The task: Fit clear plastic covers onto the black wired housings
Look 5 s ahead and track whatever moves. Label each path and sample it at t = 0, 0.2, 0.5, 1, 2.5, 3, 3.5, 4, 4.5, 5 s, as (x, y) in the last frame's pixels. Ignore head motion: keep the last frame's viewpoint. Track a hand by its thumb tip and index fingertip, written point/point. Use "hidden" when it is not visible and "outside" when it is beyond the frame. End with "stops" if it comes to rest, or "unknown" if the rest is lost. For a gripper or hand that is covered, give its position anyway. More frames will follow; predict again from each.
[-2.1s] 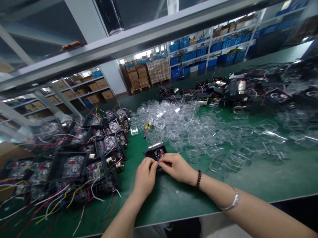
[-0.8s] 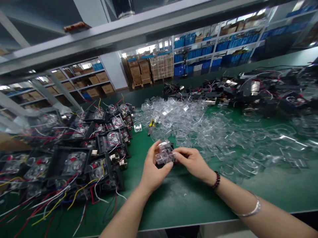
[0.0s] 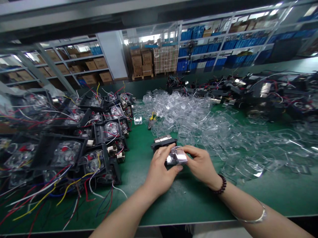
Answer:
clear plastic cover: (177, 157) (177, 157) (177, 163) (173, 160) (175, 161) (174, 160) (175, 161) (169, 156) (172, 159) (172, 158)
left hand: (179, 166)/(175, 145) (179, 166)/(176, 145) (185, 170)/(176, 147) (184, 165)/(181, 153) (183, 166)/(176, 148) (183, 167)/(176, 149) (185, 169)/(175, 146) (177, 160)/(175, 148) (181, 167)/(177, 150) (182, 167)/(177, 148)
right hand: (177, 151)/(173, 154) (178, 152)/(173, 154) (178, 152)/(179, 154) (178, 155)/(171, 151) (182, 156)/(172, 149) (183, 156)/(171, 149) (180, 154)/(178, 154) (175, 155)/(169, 151) (177, 151)/(177, 152) (178, 150)/(178, 153)

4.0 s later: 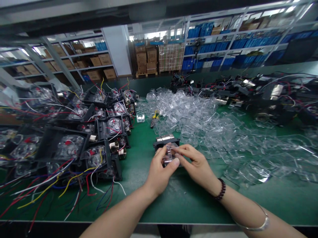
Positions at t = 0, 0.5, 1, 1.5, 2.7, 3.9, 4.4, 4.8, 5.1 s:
clear plastic cover: (170, 155) (173, 158) (174, 157) (175, 160) (174, 163) (178, 166) (176, 162) stops
left hand: (179, 159)/(177, 147) (182, 167)/(180, 149) (183, 167)/(180, 148) (184, 166)/(181, 151) (167, 149)/(168, 155) (170, 151)/(172, 155) stops
right hand: (177, 155)/(171, 150) (179, 151)/(179, 152) (180, 149)/(180, 152) (179, 152)/(178, 156) (178, 157)/(175, 157) (179, 158)/(177, 159) (181, 149)/(181, 153) stops

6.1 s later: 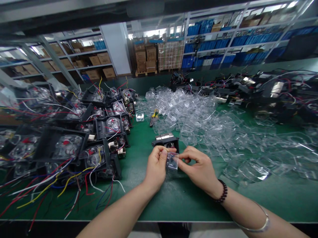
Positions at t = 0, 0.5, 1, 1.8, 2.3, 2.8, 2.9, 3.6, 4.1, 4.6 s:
left hand: (168, 147)/(169, 152) (169, 149)/(171, 153) (167, 148)/(170, 152) (168, 148)/(171, 153) (170, 149)/(171, 153) (186, 165)/(175, 149) (185, 164)/(174, 149) (188, 168)/(176, 149) stops
right hand: (176, 157)/(176, 162) (177, 155)/(177, 159) (178, 155)/(177, 160) (178, 155)/(177, 160) (178, 154)/(177, 159) (179, 151)/(177, 154) (180, 151)/(178, 154) (182, 151)/(180, 155) stops

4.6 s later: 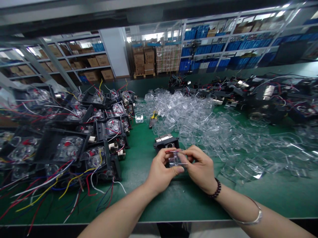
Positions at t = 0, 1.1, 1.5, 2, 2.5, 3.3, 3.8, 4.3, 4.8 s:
left hand: (189, 169)/(176, 151) (188, 167)/(175, 150) (189, 167)/(177, 149) (182, 160)/(172, 146) (184, 163)/(173, 147) (184, 164)/(174, 148) (184, 166)/(175, 149) stops
right hand: (180, 153)/(179, 157) (179, 153)/(179, 157) (178, 150)/(186, 150) (176, 151)/(177, 148) (180, 150)/(179, 152) (184, 155)/(175, 148) (184, 155)/(174, 151) (181, 151)/(180, 153) (178, 150)/(179, 147)

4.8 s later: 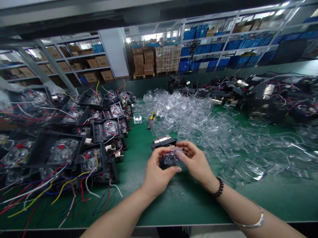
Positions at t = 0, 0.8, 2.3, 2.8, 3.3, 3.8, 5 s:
clear plastic cover: (172, 158) (169, 158) (170, 164) (175, 161) (173, 166) (171, 159) (171, 161)
left hand: (183, 168)/(170, 151) (178, 165)/(169, 150) (176, 168)/(176, 167) (175, 163)/(167, 150) (173, 170)/(176, 157) (170, 164)/(173, 150) (171, 164)/(174, 151)
right hand: (175, 151)/(177, 148) (172, 152)/(177, 156) (171, 164)/(168, 163) (179, 149)/(186, 158) (184, 187)/(183, 181) (180, 198)/(181, 193) (182, 173)/(182, 174)

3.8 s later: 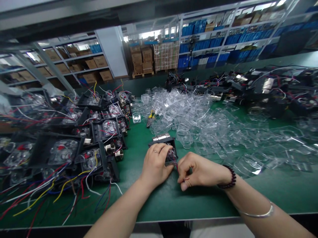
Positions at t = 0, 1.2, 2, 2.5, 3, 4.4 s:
black wired housing: (162, 148) (162, 148) (162, 148) (162, 148) (159, 150) (159, 156)
clear plastic cover: (170, 156) (170, 158) (170, 158) (170, 157) (168, 153) (163, 149)
left hand: (169, 161)/(172, 148) (170, 161)/(172, 148) (170, 160)/(172, 148) (169, 160)/(172, 147) (168, 158)/(171, 145) (161, 153)/(148, 133)
right hand: (178, 194)/(179, 189) (181, 170)/(180, 170) (183, 166)/(182, 168) (181, 170)/(186, 175) (185, 149)/(181, 150) (165, 154)/(169, 149)

